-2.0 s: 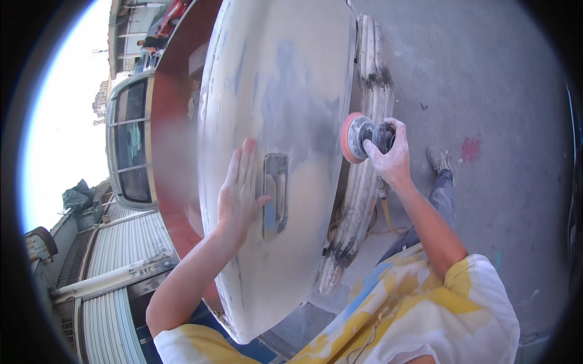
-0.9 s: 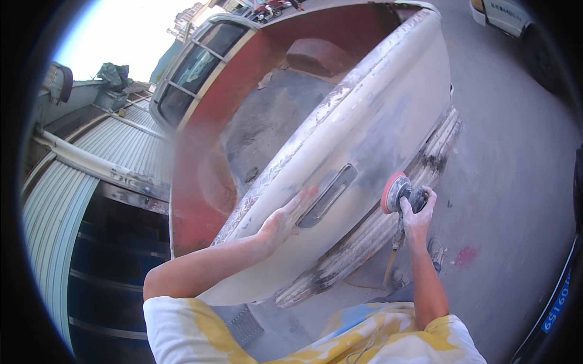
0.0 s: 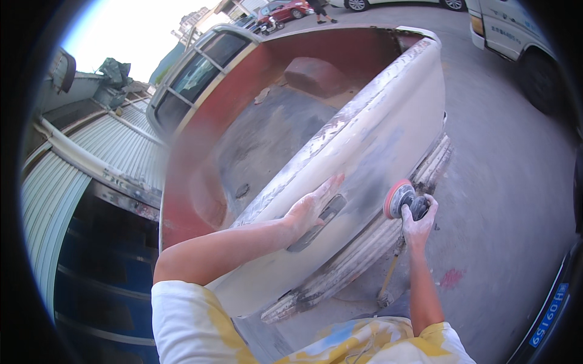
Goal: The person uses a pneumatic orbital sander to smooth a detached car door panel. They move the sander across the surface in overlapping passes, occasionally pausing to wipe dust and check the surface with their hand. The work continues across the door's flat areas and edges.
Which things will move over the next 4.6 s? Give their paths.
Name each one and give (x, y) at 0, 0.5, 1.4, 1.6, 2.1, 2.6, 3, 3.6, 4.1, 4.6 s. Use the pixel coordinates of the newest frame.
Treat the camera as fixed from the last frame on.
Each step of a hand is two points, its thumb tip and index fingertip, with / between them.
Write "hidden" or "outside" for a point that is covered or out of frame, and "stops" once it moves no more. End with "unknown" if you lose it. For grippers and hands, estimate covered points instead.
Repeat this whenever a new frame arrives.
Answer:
pneumatic orbital sander with red pad: (407, 202) (379, 179) (364, 184) (327, 193) (328, 189) (326, 191) (319, 199) (329, 187) (321, 198) (307, 216)
yellow air hose: (389, 275) (395, 253) (337, 261) (311, 306) (299, 298) (294, 298) (292, 303) (295, 297) (294, 297) (288, 300)
left hand: (319, 221)/(341, 188) (279, 259)/(295, 226) (329, 262)/(318, 232) (315, 249)/(304, 228) (313, 234)/(304, 223) (311, 241)/(306, 228) (307, 245)/(304, 233) (312, 239)/(308, 226) (305, 249)/(301, 233) (293, 264)/(288, 247)
right hand: (408, 206)/(426, 195) (376, 187)/(397, 167) (364, 188)/(386, 180) (332, 196)/(348, 192) (335, 184)/(351, 183) (325, 193)/(345, 189) (319, 199)/(341, 194) (329, 190)/(351, 185) (320, 204)/(345, 197) (303, 223)/(328, 213)

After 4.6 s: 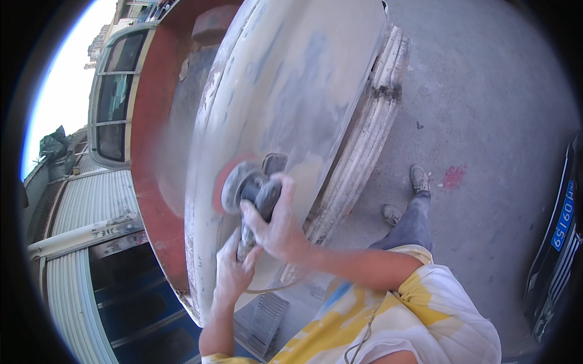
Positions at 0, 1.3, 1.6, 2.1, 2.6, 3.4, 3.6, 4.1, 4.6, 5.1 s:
pneumatic orbital sander with red pad: (250, 190) (249, 236) (252, 175) outside outside outside outside outside outside outside
yellow air hose: (269, 290) hidden hidden hidden outside hidden hidden outside hidden hidden
left hand: (260, 246)/(249, 229) (264, 269)/(250, 253) (288, 219)/(291, 211) (400, 12)/(410, 24) outside unknown
right hand: (243, 206)/(271, 176) (242, 259)/(258, 227) (249, 207)/(252, 162) outside unknown

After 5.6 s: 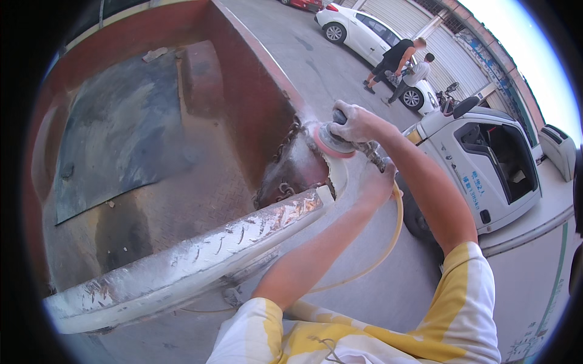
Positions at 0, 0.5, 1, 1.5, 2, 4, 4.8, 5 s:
pneumatic orbital sander with red pad: (337, 135) (341, 157) (335, 163) (334, 157) (341, 176) (335, 219) (352, 225) (344, 202)
yellow air hose: (394, 242) (398, 248) (397, 247) (399, 242) (407, 253) (387, 302) (382, 307) (381, 291)
left hand: (391, 163)/(385, 171) (401, 189)/(387, 190) (399, 196)/(385, 190) (396, 184)/(384, 180) (405, 201)/(398, 207) (386, 266)/(381, 273) (394, 274)/(385, 273) (391, 248)/(382, 249)
right hand: (328, 128)/(333, 115) (340, 153)/(343, 134) (337, 160)/(336, 138) (333, 154)/(333, 131) (340, 174)/(340, 152) (338, 225)/(344, 199) (355, 231)/(366, 204) (351, 205)/(359, 181)

